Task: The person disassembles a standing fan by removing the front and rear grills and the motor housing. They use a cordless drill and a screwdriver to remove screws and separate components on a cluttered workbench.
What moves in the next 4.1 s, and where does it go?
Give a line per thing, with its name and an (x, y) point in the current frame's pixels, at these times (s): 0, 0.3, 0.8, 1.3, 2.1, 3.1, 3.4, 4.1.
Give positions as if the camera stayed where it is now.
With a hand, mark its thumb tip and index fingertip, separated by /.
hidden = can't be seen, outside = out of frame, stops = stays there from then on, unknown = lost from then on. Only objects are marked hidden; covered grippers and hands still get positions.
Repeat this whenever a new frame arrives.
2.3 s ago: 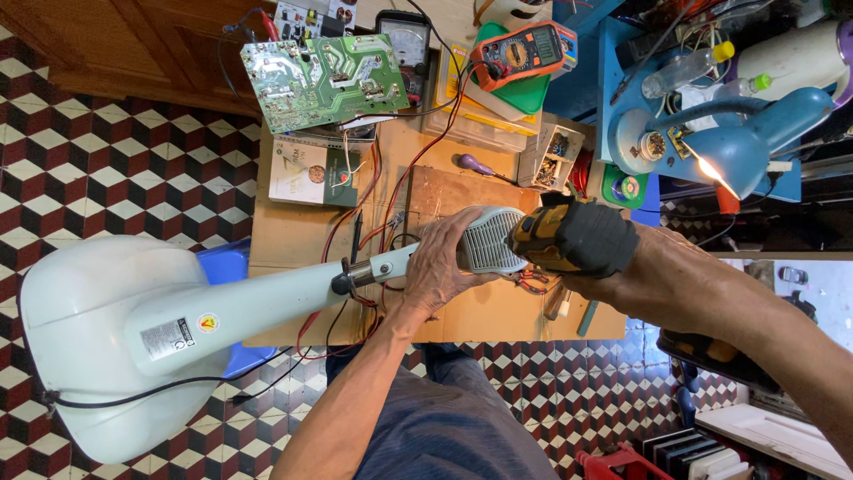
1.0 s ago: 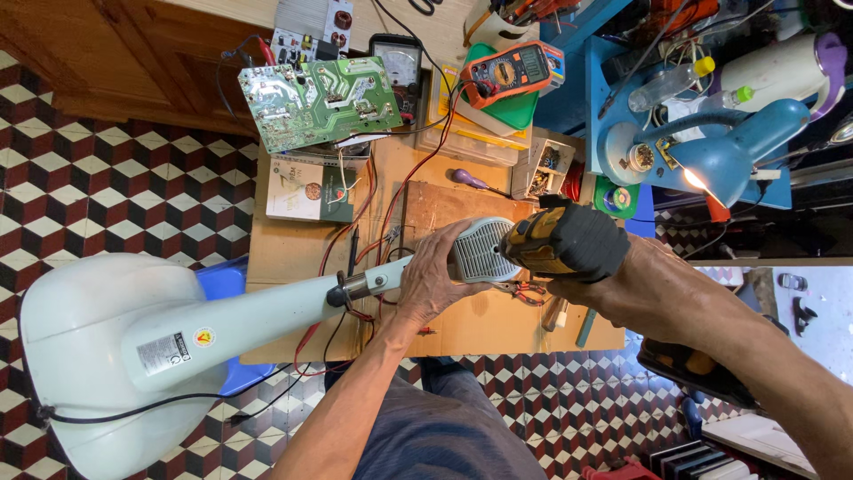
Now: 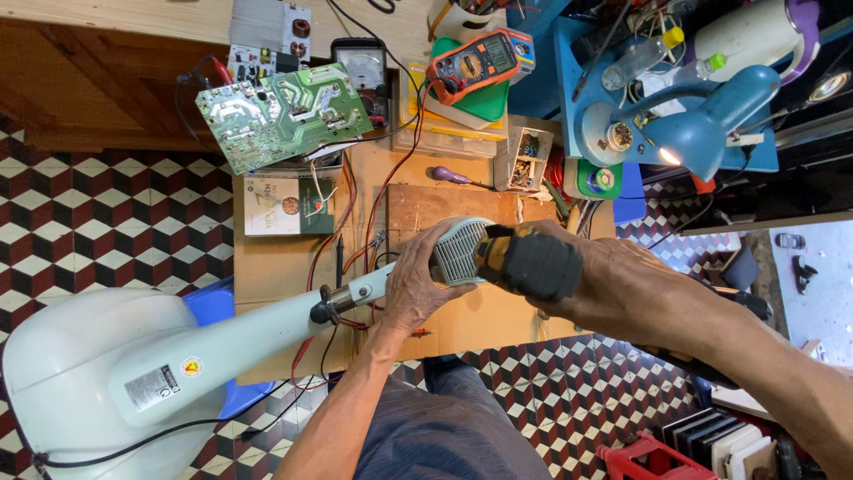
yellow and black cordless drill: (560, 277) (559, 266) (601, 271) (615, 319) (528, 283) stops
purple-handled screwdriver: (456, 177) (456, 177) (456, 177) (456, 177) (456, 177) (579, 180) (548, 206) (519, 241)
round vented fan motor cover: (462, 252) (466, 251) (471, 253) (474, 258) (492, 250) (479, 248) stops
pale blue standing fan body: (205, 359) (206, 359) (207, 362) (238, 370) (333, 303) (241, 332) (235, 336) (234, 338)
left hand: (476, 295)/(446, 224) (477, 296)/(449, 223) (478, 295)/(451, 224) (481, 303)/(447, 230) (519, 284)/(462, 222) (513, 278)/(455, 221) stops
right hand: (527, 304)/(521, 256) (516, 302)/(526, 254) (566, 300)/(561, 263) (604, 309)/(603, 297) (510, 218)/(513, 214) (561, 185)/(583, 160) (526, 221)/(555, 188) (508, 267)/(506, 227)

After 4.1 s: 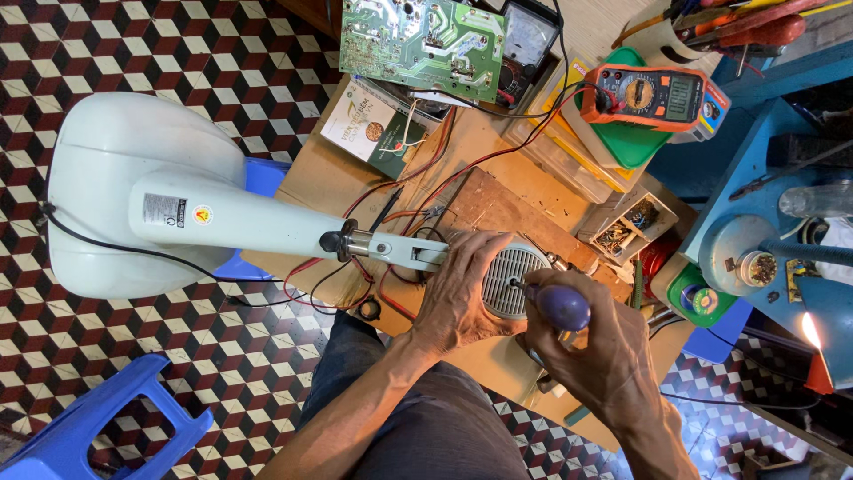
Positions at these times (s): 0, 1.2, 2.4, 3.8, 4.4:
purple-handled screwdriver: (552, 301) (532, 299) (532, 311) (528, 379) (513, 339)
round vented fan motor cover: (513, 280) (509, 271) (493, 276) (490, 295) (493, 332)
pale blue standing fan body: (221, 217) (228, 235) (227, 238) (232, 261) (214, 260)
left hand: (529, 337)/(504, 236) (515, 297)/(518, 281) (523, 304)/(518, 297) (505, 322)/(507, 316) (503, 307)/(506, 290)
right hand: (522, 321)/(545, 278) (501, 317)/(550, 291) (514, 344)/(538, 300) (511, 403)/(524, 350) (479, 362)/(528, 342)

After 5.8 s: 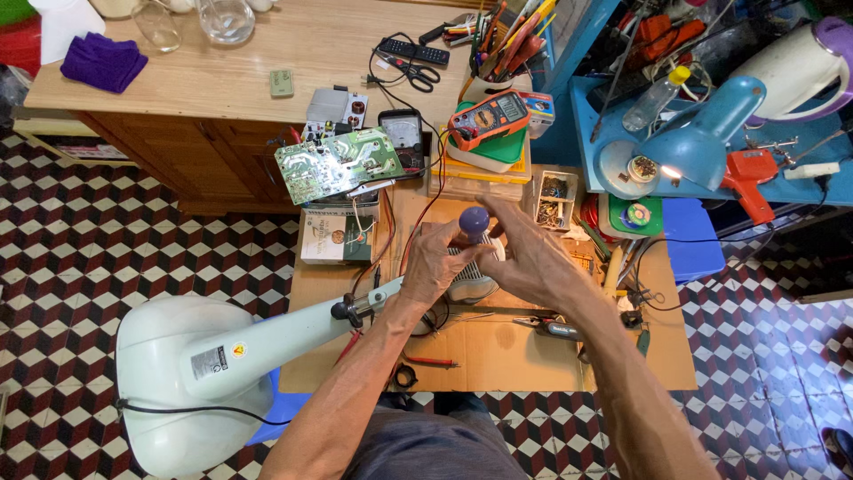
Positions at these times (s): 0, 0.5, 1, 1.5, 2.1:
purple-handled screwdriver: (473, 227) (474, 228) (484, 226) (543, 201) outside
round vented fan motor cover: (473, 271) (467, 252) (469, 251) (496, 236) (601, 321)
pale blue standing fan body: (253, 348) (259, 342) (255, 341) (268, 337) (268, 337)
left hand: (487, 253)/(473, 235) (480, 248)/(469, 244) (492, 287)/(466, 217) (509, 284)/(476, 193) (599, 372)/(584, 271)
right hand: (471, 253)/(478, 198) (468, 244)/(476, 229) (480, 243)/(482, 228) (512, 231)/(512, 213) (743, 372)/(766, 362)

